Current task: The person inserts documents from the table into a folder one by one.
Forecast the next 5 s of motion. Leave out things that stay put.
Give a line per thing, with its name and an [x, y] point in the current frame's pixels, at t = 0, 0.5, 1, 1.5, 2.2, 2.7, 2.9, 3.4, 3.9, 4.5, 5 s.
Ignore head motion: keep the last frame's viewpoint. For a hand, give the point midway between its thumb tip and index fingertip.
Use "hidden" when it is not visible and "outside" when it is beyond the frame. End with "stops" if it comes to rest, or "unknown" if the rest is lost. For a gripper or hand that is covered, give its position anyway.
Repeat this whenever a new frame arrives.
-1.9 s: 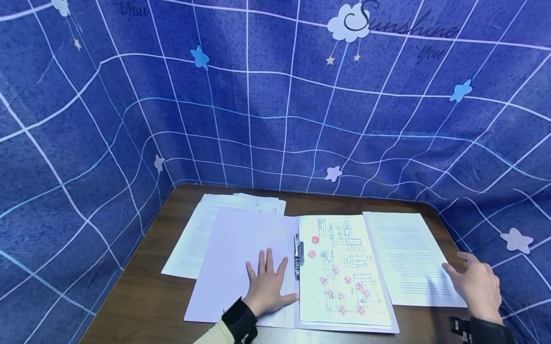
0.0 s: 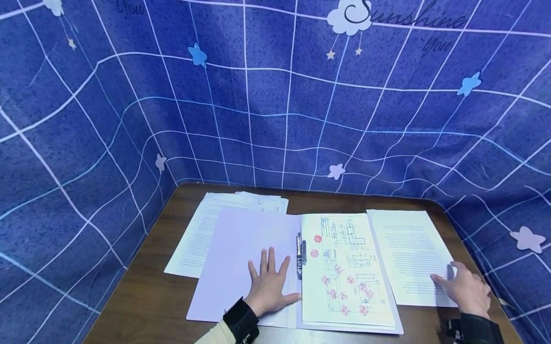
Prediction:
white printed text document: [412, 256] [412, 256] [412, 256] [415, 256] [416, 257] [419, 255] [424, 250] [440, 232] [440, 230] [426, 234] [401, 240]
right hand: [438, 272] [437, 272] [437, 271] [441, 269] [453, 275] [459, 268] [465, 263] [494, 252] [499, 252] [480, 253] [450, 257]

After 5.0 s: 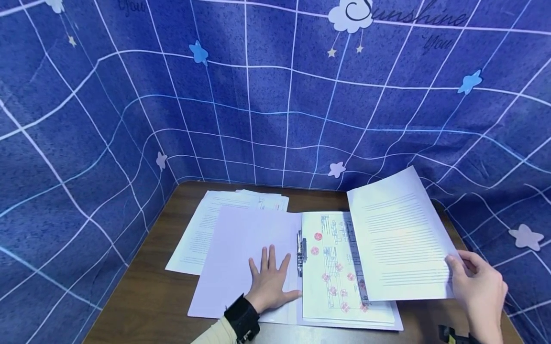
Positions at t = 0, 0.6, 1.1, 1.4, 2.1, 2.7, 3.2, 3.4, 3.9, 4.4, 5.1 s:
white printed text document: [400, 238] [372, 245] [356, 249] [349, 251] [343, 254] [340, 259] [341, 262] stops
right hand: [449, 255] [416, 258] [396, 261] [388, 263] [382, 266] [377, 269] [376, 271] [375, 273] [373, 278] [373, 277] [327, 280]

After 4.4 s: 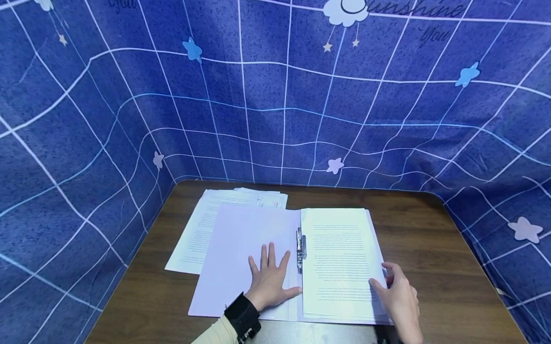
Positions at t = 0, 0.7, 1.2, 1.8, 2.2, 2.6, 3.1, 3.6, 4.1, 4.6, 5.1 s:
stapled white text document: [196, 231] [196, 231] [196, 231] [196, 231] [196, 231] [196, 231] [196, 231] [196, 231] [196, 231] [211, 226] [210, 228]
right hand: [372, 272] [326, 277] [321, 280] stops

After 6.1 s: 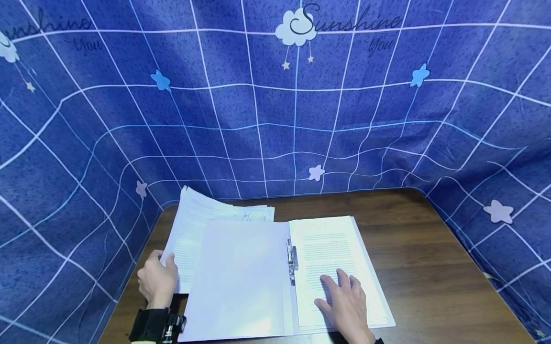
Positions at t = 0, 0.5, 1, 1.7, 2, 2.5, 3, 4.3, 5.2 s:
stapled white text document: [188, 243] [178, 226] [164, 206] [164, 187] [191, 194] [230, 211] [270, 228] [293, 240] [345, 245]
left hand: [160, 256] [143, 244] [122, 234] [122, 224] [151, 224] [195, 233] [234, 244] [255, 256] [246, 262]
right hand: [313, 289] [313, 290] [313, 290] [314, 290] [314, 290] [315, 288] [325, 261] [326, 263] [380, 261]

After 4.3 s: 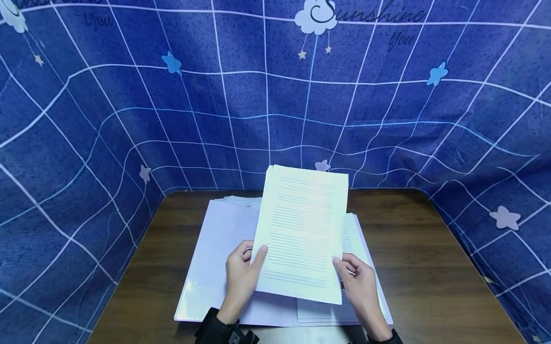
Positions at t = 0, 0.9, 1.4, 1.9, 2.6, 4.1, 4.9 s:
stapled white text document: [302, 233] [351, 241] [355, 250] [352, 254] [338, 258] [331, 263] [331, 263]
left hand: [259, 247] [250, 252] [275, 276] [278, 289] unknown
right hand: [329, 258] [383, 259] [390, 269] [385, 272] [370, 270] [333, 269] [307, 286]

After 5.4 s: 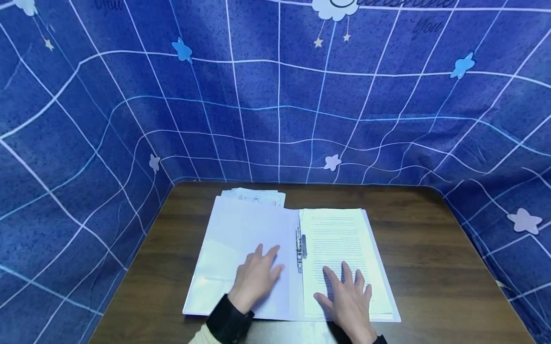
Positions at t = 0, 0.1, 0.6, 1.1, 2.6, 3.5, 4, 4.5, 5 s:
white technical drawing sheet: [254, 198] [254, 198] [254, 198] [256, 199] [257, 201] [257, 191] [252, 174] [253, 161] [273, 190]
left hand: [275, 257] [267, 244] [228, 200] [222, 197] [224, 195] [225, 180] [226, 153] [217, 133] [226, 151]

